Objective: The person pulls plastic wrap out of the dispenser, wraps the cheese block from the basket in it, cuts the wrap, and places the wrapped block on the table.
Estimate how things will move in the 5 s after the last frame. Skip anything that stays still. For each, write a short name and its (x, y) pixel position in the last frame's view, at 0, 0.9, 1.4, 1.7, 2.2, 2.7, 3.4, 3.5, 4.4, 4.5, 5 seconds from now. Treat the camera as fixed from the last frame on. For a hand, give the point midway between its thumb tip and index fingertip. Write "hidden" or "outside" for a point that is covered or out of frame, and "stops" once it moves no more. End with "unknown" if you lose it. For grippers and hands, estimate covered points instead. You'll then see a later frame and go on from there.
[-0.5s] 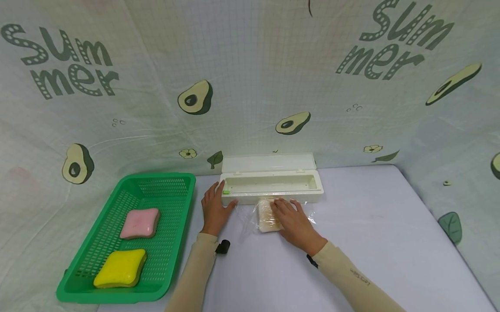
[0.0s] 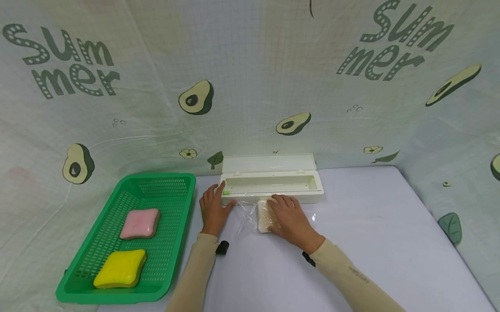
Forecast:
green cutter slider: (226, 192) (226, 192) (227, 192) (231, 192) (235, 191) (246, 192) (265, 191) (267, 191) (273, 191) (274, 191) (283, 191)
right hand: (270, 218) (229, 197) (226, 194) (230, 193) (234, 194) (246, 194) (265, 195) (268, 194) (275, 194) (276, 194) (286, 193)

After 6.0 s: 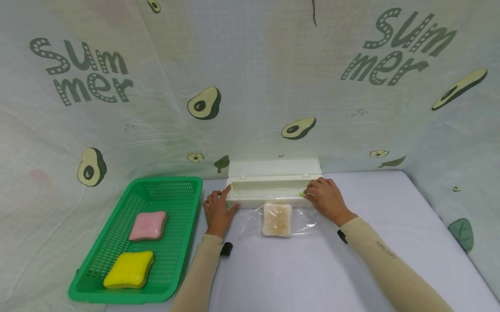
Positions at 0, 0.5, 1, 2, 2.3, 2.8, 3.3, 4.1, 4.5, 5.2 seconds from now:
white cheese block: (277, 219) (277, 219) (277, 219) (277, 219) (277, 219) (277, 219) (281, 223) (280, 232) (280, 232) (280, 241)
green cutter slider: (303, 194) (309, 194) (318, 194) (324, 193) stops
clear plastic wrap sheet: (277, 219) (277, 219) (277, 219) (277, 219) (277, 219) (279, 218) (281, 223) (280, 232) (280, 232) (283, 247)
left hand: (234, 197) (235, 197) (235, 197) (235, 197) (234, 196) (246, 210) (244, 217) (245, 224) (265, 220) (281, 236)
right hand: (308, 197) (315, 196) (324, 196) (332, 196) (324, 196) (319, 201) (323, 212) (320, 222) (293, 224) (299, 249)

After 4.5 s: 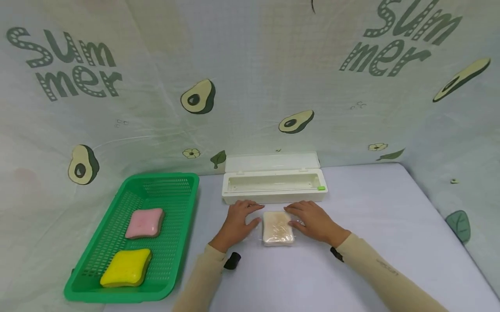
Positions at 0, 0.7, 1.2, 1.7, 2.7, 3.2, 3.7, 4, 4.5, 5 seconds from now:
clear plastic wrap sheet: (277, 228) (281, 243) (280, 242) (280, 241) (278, 236) stops
left hand: (262, 216) (279, 232) (276, 264) (283, 270) (278, 256) (269, 243) (266, 238) (271, 240) (275, 245) (274, 247)
right hand: (291, 219) (297, 244) (302, 262) (299, 248) (293, 248) (291, 236) (290, 237) (291, 239) (291, 241) (292, 246)

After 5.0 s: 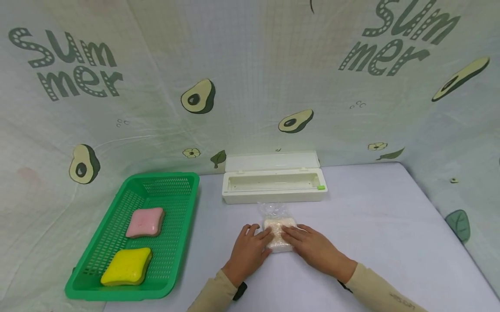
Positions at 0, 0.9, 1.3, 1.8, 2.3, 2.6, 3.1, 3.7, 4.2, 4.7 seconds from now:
white cheese block: (280, 235) (282, 236) (282, 236) (282, 236) (283, 240) (284, 242) stops
clear plastic wrap sheet: (279, 232) (281, 231) (281, 231) (282, 233) (283, 240) (284, 242) stops
left hand: (274, 246) (266, 220) (266, 215) (272, 221) (274, 234) (279, 248) (277, 251) (277, 249) (278, 242) (275, 238)
right hand: (291, 245) (292, 213) (288, 213) (289, 218) (298, 233) (296, 245) (293, 257) (295, 251) (296, 228) (293, 231)

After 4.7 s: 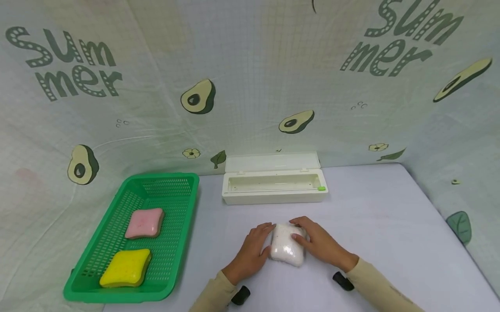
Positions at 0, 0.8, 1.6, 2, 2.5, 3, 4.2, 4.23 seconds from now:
white cheese block: (287, 244) (306, 244) (340, 234) (351, 231) (357, 231) (352, 239) stops
clear plastic wrap sheet: (287, 244) (306, 244) (340, 234) (351, 231) (357, 231) (352, 239) stops
left hand: (275, 239) (297, 249) (333, 240) (344, 239) (347, 239) (305, 222) (247, 195) (246, 194)
right hand: (293, 232) (316, 247) (351, 238) (364, 236) (370, 236) (340, 211) (305, 193) (305, 193)

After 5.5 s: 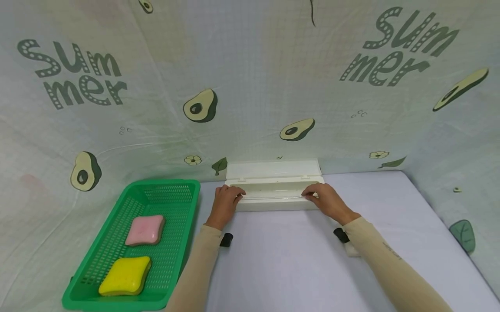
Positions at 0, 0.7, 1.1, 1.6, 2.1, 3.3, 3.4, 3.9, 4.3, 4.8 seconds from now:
left hand: (244, 198) (244, 197) (243, 197) (240, 198) (238, 200) (233, 193) (232, 192) (230, 191) (229, 187) (225, 184)
right hand: (308, 199) (307, 200) (307, 198) (311, 199) (315, 199) (322, 193) (323, 193) (328, 190) (333, 189) (338, 186)

